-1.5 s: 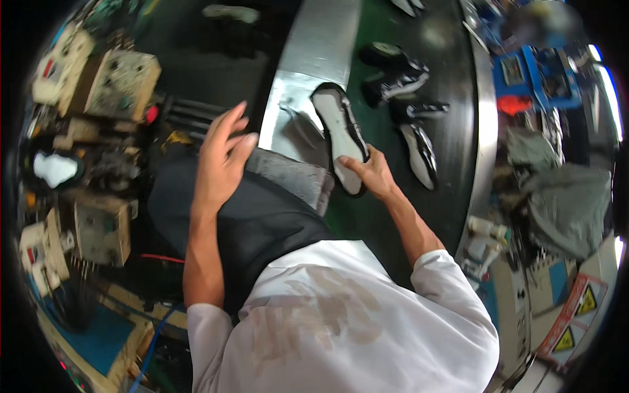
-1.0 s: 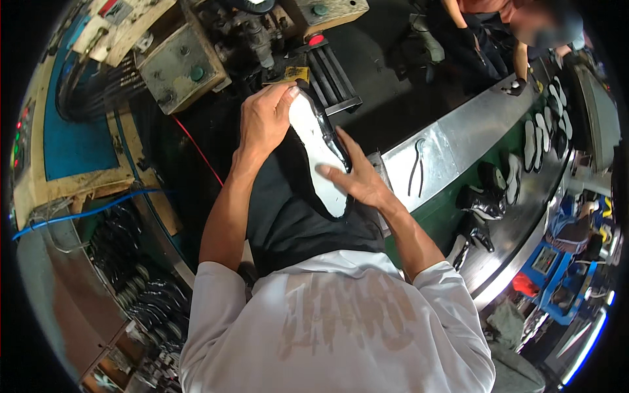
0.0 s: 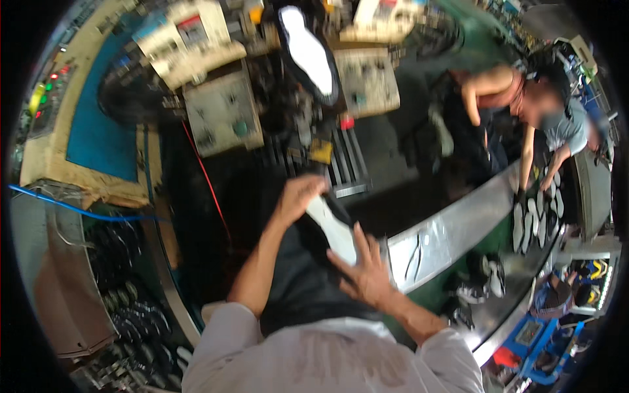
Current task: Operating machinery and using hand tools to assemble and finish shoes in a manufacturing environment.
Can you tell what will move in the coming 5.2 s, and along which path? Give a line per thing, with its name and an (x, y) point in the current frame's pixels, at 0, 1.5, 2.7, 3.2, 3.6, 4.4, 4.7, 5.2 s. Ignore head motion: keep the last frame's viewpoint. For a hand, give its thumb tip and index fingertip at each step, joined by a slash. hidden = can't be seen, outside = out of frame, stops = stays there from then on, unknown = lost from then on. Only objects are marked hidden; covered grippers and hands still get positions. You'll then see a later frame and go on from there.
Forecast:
black leather shoe with white insole: (332, 226) (297, 29) hidden (273, 7) stops
black leather shoe with white insole: (308, 54) (240, 193) (275, 171) (251, 233) (192, 339) (283, 392) hidden hidden
left hand: (319, 183)/(320, 179) (211, 183)/(244, 181) (249, 154)/(287, 157) (236, 250)/(231, 219) (199, 355)/(181, 349) outside outside (331, 209)/(340, 197)
right hand: (344, 281)/(329, 253) (298, 88)/(295, 53) (273, 48)/(278, 18) (229, 191)/(232, 160) (242, 217)/(240, 212) (281, 179)/(281, 180) (278, 201)/(273, 201) (462, 330)/(465, 328)

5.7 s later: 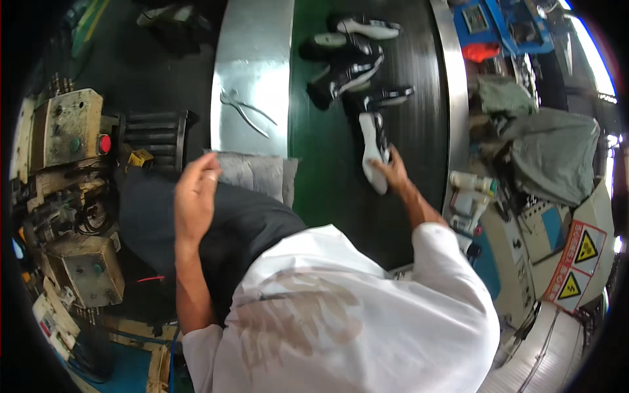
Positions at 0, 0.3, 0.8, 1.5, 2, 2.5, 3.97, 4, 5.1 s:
black leather shoe with white insole: hidden hidden hidden hidden hidden hidden (82, 316) (81, 314) (146, 265)
black leather shoe with white insole: (374, 149) (278, 143) (153, 259) (165, 264) (157, 252) (155, 235) hidden hidden hidden
left hand: (211, 174)/(212, 158) (226, 134)/(207, 110) (127, 269)/(112, 262) (124, 265)/(119, 257) (126, 239)/(128, 236) (124, 233)/(125, 224) (113, 311)/(99, 306) (112, 309)/(98, 306) (179, 255)/(157, 258)
right hand: (371, 162)/(388, 144) (281, 169)/(297, 134) (177, 261)/(164, 214) (154, 266)/(130, 224) (212, 258)/(168, 259) (217, 240)/(188, 254) (51, 249)/(36, 261) (48, 249)/(34, 260) (179, 119)/(170, 102)

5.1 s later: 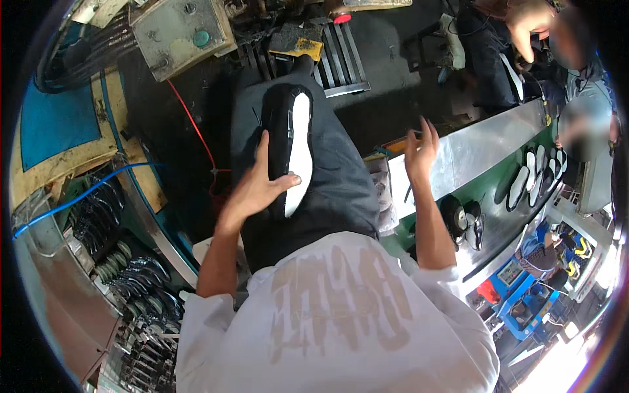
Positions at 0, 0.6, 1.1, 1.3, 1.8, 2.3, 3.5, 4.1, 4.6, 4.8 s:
black leather shoe with white insole: (293, 149) (299, 152) (298, 152) (297, 153) (298, 153) (297, 154) (296, 152) (296, 145) (296, 148) (324, 138)
metal lasting pliers: (408, 190) (427, 181) (325, 117) (320, 113) (322, 116) (319, 117) (344, 81) (333, 64) (367, 132) (407, 160)
left hand: (297, 173)/(264, 132) (298, 108)/(281, 84) (304, 121)/(280, 87) (305, 125)/(278, 86) (308, 127)/(277, 91) (304, 127)/(278, 90) (295, 105)/(282, 87) (298, 126)/(277, 84) (298, 175)/(268, 149) (310, 175)/(297, 130)
right hand: (412, 131)/(425, 120) (432, 176)/(425, 175) (333, 131)/(342, 140) (324, 125)/(335, 128) (329, 133)/(343, 136) (319, 128)/(333, 139) (332, 105)/(341, 102) (315, 103)/(327, 105) (363, 145)/(362, 148) (405, 168)/(390, 168)

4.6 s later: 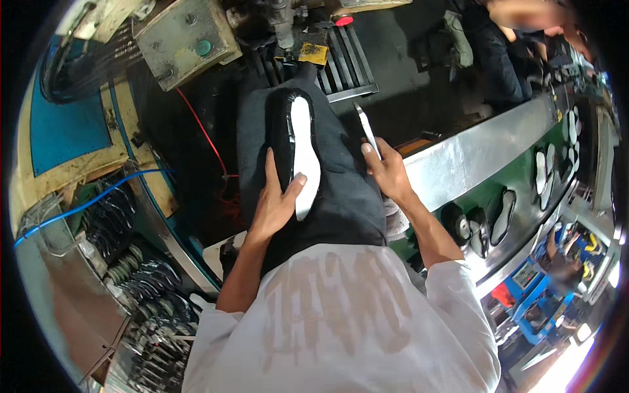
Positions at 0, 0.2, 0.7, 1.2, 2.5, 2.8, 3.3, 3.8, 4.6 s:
black leather shoe with white insole: (297, 152) (320, 140) (391, 176) (392, 174) (341, 156) (171, 269) (270, 354) hidden hidden
metal lasting pliers: (369, 133) (411, 159) (472, 205) (422, 191) hidden hidden hidden hidden (416, 195)
left hand: (299, 179)/(271, 155) (311, 179)/(295, 134) (380, 179)/(394, 151) (384, 179)/(396, 150) (319, 207)/(302, 151) (205, 290)/(172, 289) (271, 353)/(272, 363) (219, 340)/(213, 335) (372, 211)/(391, 201)
right hand: (365, 147)/(365, 150) (409, 168)/(395, 169) (469, 210)/(450, 204) (429, 196)/(417, 202) (362, 127)/(395, 84) (268, 117)/(264, 103) (261, 107)/(262, 103) (302, 111)/(298, 106) (405, 298)/(431, 295)

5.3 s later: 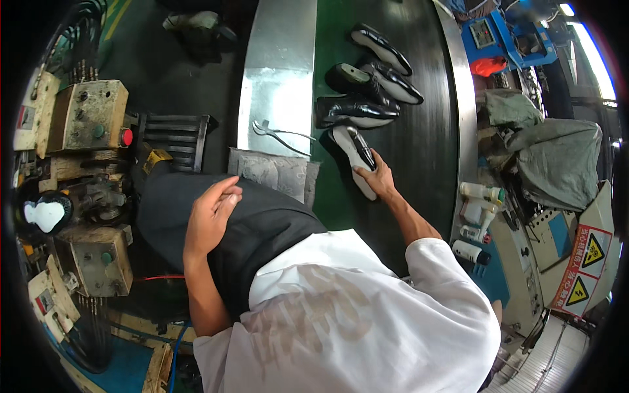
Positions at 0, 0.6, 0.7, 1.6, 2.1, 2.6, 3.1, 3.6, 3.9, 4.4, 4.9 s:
black leather shoe with white insole: (46, 213) (46, 213) (46, 213) (46, 213) (46, 213) (46, 213) (72, 271) (137, 307) (135, 287) (117, 268) (130, 271)
black leather shoe with white insole: (356, 159) (192, 202) (198, 214) (180, 211) (180, 218) (151, 187) (38, 201) (42, 210) (44, 214) hidden hidden
left hand: (233, 198)/(235, 180) (131, 184)/(127, 177) (135, 204)/(131, 198) (146, 220)/(138, 220) (137, 215)/(152, 213) (66, 244)/(69, 239) (78, 281)/(77, 265) (133, 324)/(137, 284) (141, 300)/(132, 283) (129, 277)/(114, 277) (123, 287)/(135, 253)
right hand: (354, 169)/(369, 150) (194, 217)/(188, 172) (178, 229)/(156, 182) (234, 228)/(192, 231) (232, 230)/(197, 238) (201, 205)/(168, 206) (63, 214)/(40, 219) (68, 221)/(47, 223) (72, 239)/(49, 240) (66, 245)/(48, 237) (64, 249)/(50, 237)

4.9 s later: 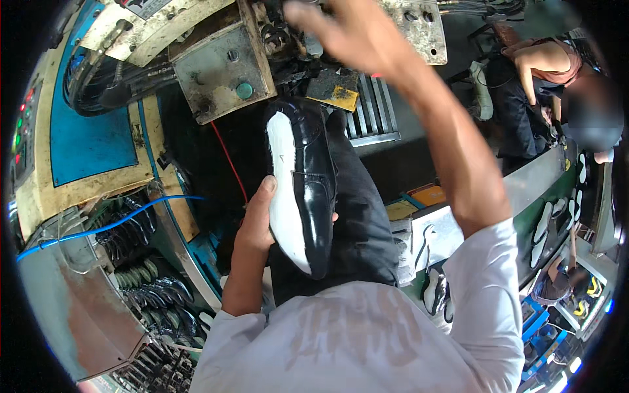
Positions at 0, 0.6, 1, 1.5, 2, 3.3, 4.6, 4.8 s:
black leather shoe with white insole: (300, 187) (333, 213) (341, 214) (339, 219) (333, 219) (312, 229) (206, 330) (209, 316)
metal lasting pliers: (425, 246) (431, 245) (435, 245) (384, 194) (418, 163) (420, 203) hidden hidden
left hand: (271, 180)/(310, 169) (344, 217)/(319, 183) (343, 235)/(327, 198) (346, 236)/(327, 199) (332, 240)/(314, 204) (283, 251)/(325, 238) (206, 339)/(196, 338) (205, 320)/(199, 326)
right hand: (298, 52)/(298, 4) (419, 200)/(430, 188) (434, 241)/(436, 237) (391, 195)/(400, 188) (383, 180)/(391, 170) (411, 214)/(422, 212) (268, 206)/(267, 194) (275, 204)/(274, 196)

